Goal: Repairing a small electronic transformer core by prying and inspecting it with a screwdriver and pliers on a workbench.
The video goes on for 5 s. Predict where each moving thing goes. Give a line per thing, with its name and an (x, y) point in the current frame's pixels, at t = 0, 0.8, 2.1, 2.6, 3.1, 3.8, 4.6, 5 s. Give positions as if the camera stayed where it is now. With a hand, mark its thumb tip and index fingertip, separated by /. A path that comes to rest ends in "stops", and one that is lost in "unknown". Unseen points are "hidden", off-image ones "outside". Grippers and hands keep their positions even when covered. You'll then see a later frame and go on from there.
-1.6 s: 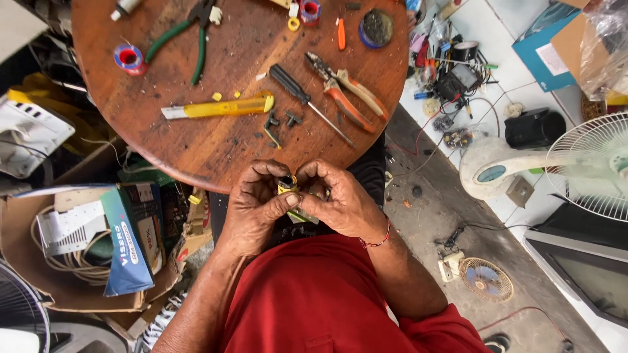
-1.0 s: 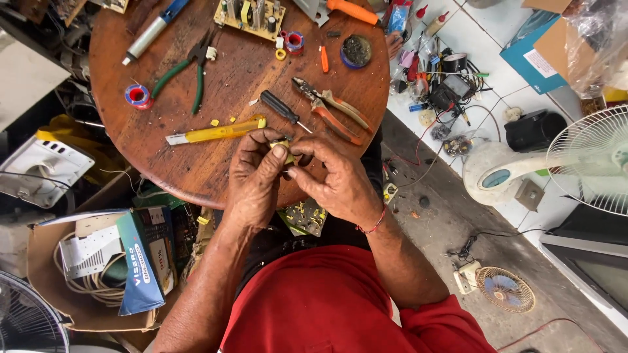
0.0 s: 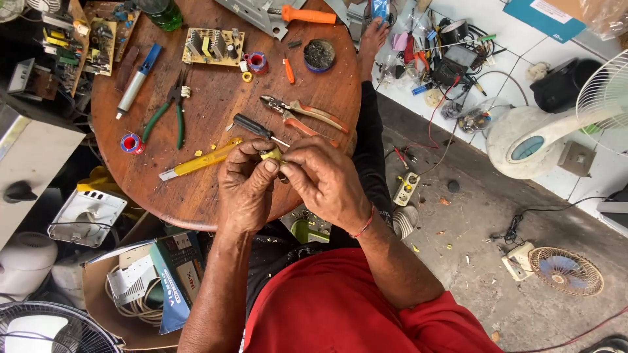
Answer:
small yellow transformer bobbin: (273, 158) (279, 181) (258, 170) (259, 166) (260, 170) (272, 185) (261, 179) (252, 179)
wide yellow insulation tape strip: (274, 155) (290, 169) (266, 176) (276, 159) (279, 156) (294, 158) (304, 150) (312, 149)
left hand: (275, 159)/(270, 147) (276, 191)/(271, 170) (257, 163)/(258, 147) (267, 171)/(261, 153) (254, 178)/(263, 151) (272, 180)/(270, 158) (259, 200)/(266, 161) (241, 182)/(255, 157)
right hand: (282, 165)/(280, 159) (306, 147)/(296, 160) (283, 159)/(271, 143) (270, 161)/(268, 160) (278, 156)/(272, 157) (306, 147)/(298, 152) (309, 140)/(310, 139) (319, 139)/(317, 139)

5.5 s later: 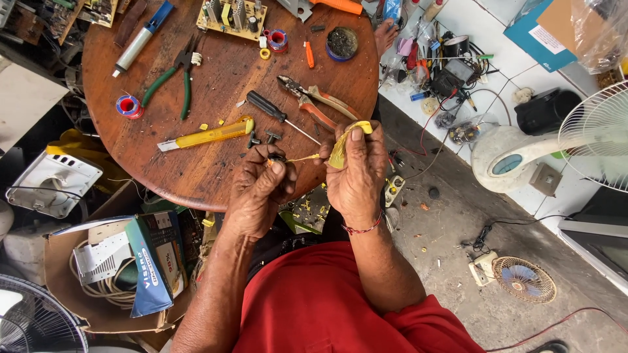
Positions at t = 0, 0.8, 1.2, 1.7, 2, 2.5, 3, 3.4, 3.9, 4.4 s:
small yellow transformer bobbin: (277, 163) (261, 161) (264, 159) (264, 163) (264, 163) (268, 164) (274, 161) (269, 159) (277, 167) (269, 164)
wide yellow insulation tape strip: (344, 142) (310, 206) hidden hidden hidden hidden hidden hidden hidden hidden
narrow yellow tape strip: hidden hidden (271, 160) (273, 162) (270, 158) (276, 164) (278, 157) (279, 162) (288, 181) (276, 174)
left hand: (278, 163)/(283, 153) (244, 155)/(262, 139) (251, 162)/(256, 138) (257, 165)/(252, 159) (266, 173)/(249, 162) (261, 169)/(251, 163) (278, 172)/(260, 160) (265, 167)/(257, 154) (260, 159)/(272, 163) (251, 161)/(259, 156)
right hand: (358, 132)/(354, 132) (310, 210)/(304, 197) (298, 177)/(291, 164) (286, 168)/(281, 152) (284, 167)/(276, 164) (287, 174)/(288, 179) (288, 171)/(286, 170) (288, 177)/(286, 174) (299, 198)/(298, 195) (273, 187)/(280, 172)

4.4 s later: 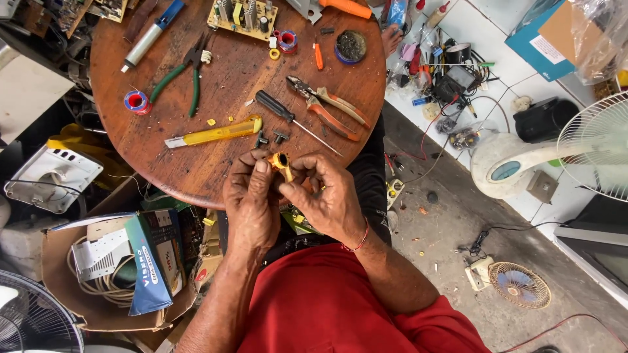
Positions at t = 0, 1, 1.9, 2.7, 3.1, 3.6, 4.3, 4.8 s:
small yellow transformer bobbin: (279, 162) (281, 178) (265, 161) (273, 166) (268, 168) (258, 165) (271, 172) (284, 177)
left hand: (261, 159)/(268, 154) (270, 171)/(289, 172) (263, 168)/(256, 156) (265, 173)/(262, 164) (256, 168)/(262, 166) (242, 168)/(263, 166) (259, 173)/(264, 174) (285, 185)/(270, 181)
right hand: (284, 185)/(291, 170) (311, 164)/(304, 168) (305, 223)/(302, 224) (309, 184)/(291, 187) (300, 190)/(284, 195) (302, 191)/(288, 195) (315, 192)/(304, 186) (303, 174)/(289, 178)

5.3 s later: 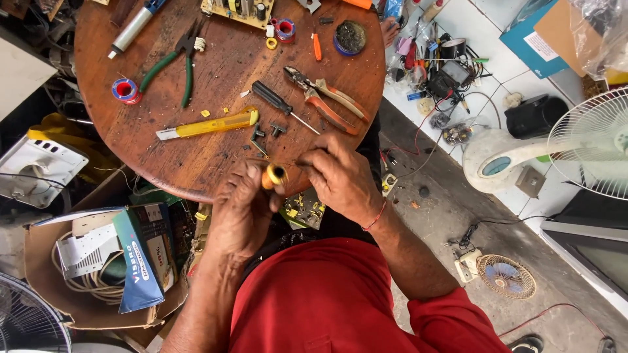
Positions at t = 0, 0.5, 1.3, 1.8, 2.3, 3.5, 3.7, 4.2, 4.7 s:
small yellow transformer bobbin: (273, 176) (247, 157) (225, 152) (245, 161) (247, 171) (247, 164) (265, 172) (251, 163) (257, 167)
thin copper wire: hidden hidden (288, 158) (276, 164) (264, 171) (266, 167) (281, 161) hidden hidden
left hand: (253, 169)/(269, 170) (226, 158)/(241, 156) (201, 152)/(215, 149) (227, 162)/(233, 155) (262, 175)/(240, 146) (259, 173)/(228, 146) (265, 180)/(253, 168) (247, 172)/(241, 164) (250, 182)/(248, 168)
right hand: (306, 165)/(305, 162) (299, 185)/(300, 187) (325, 158)/(320, 139) (339, 209)/(339, 192) (267, 174)/(253, 157) (281, 166)/(275, 170) (294, 150)/(287, 153) (304, 201)/(291, 207) (294, 202)/(288, 203)

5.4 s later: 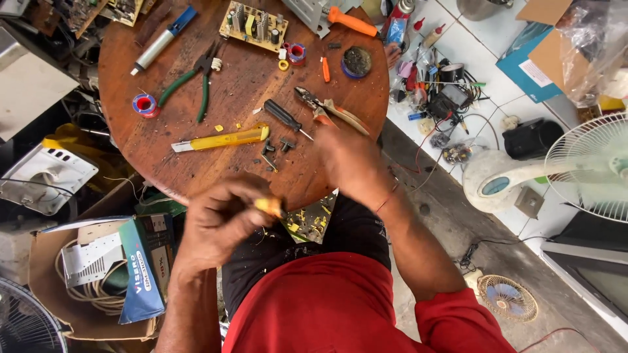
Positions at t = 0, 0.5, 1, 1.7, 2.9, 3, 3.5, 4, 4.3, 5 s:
small yellow transformer bobbin: (270, 206) (252, 171) (269, 177) (222, 164) (274, 185) (263, 178) (254, 178) (228, 164) (267, 186) (276, 192)
thin copper wire: hidden (303, 137) (294, 192) (404, 96) (346, 211) (345, 192) (368, 175) (346, 220) (363, 155) (336, 228)
left hand: (266, 212)/(265, 196) (246, 183)/(244, 165) (265, 183)/(261, 170) (222, 175)/(215, 163) (266, 192)/(268, 173) (254, 187)/(254, 167) (246, 186)/(246, 167) (218, 172)/(226, 158) (267, 196)/(271, 182) (278, 195)/(279, 183)
right hand: (327, 147)/(319, 146) (315, 152)/(305, 134) (279, 174)/(269, 157) (430, 87)/(419, 89) (331, 174)/(323, 183) (341, 149)/(335, 157) (385, 144)/(378, 149) (346, 186)/(344, 191) (370, 190)/(360, 184) (330, 212)/(328, 202)

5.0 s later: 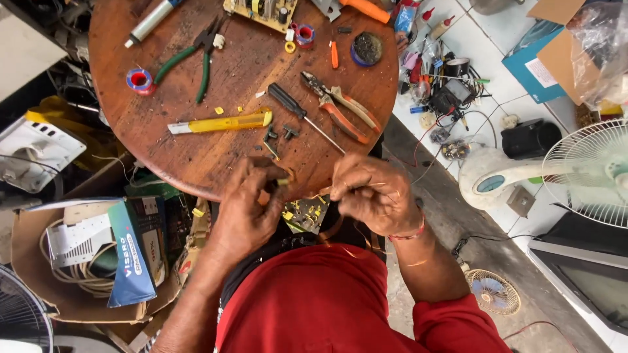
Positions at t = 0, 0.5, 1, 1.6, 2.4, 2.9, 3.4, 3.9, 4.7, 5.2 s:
small yellow transformer bobbin: (281, 182) (261, 171) (264, 166) (285, 206) (274, 224) (308, 265) (291, 197) (268, 176) (299, 210) (299, 202)
thin copper wire: (343, 224) (362, 191) (336, 183) (313, 176) (338, 157) (354, 145) (376, 133) (328, 251) (330, 150) (332, 94)
left hand: (282, 186)/(285, 173) (258, 181)/(259, 167) (262, 175)/(255, 161) (279, 218)/(281, 201) (268, 237)/(275, 214) (297, 264)/(306, 267) (284, 206)/(292, 199) (272, 181)/(276, 170) (293, 229)/(292, 219) (293, 214)/(287, 185)
right hand: (338, 206)/(336, 196) (422, 173)/(403, 209) (287, 182)/(312, 125) (315, 155)/(310, 160) (341, 167)/(324, 166) (367, 129)/(362, 122) (446, 114)/(436, 115) (355, 274)/(347, 246) (312, 171)/(312, 173) (345, 143)/(341, 134)

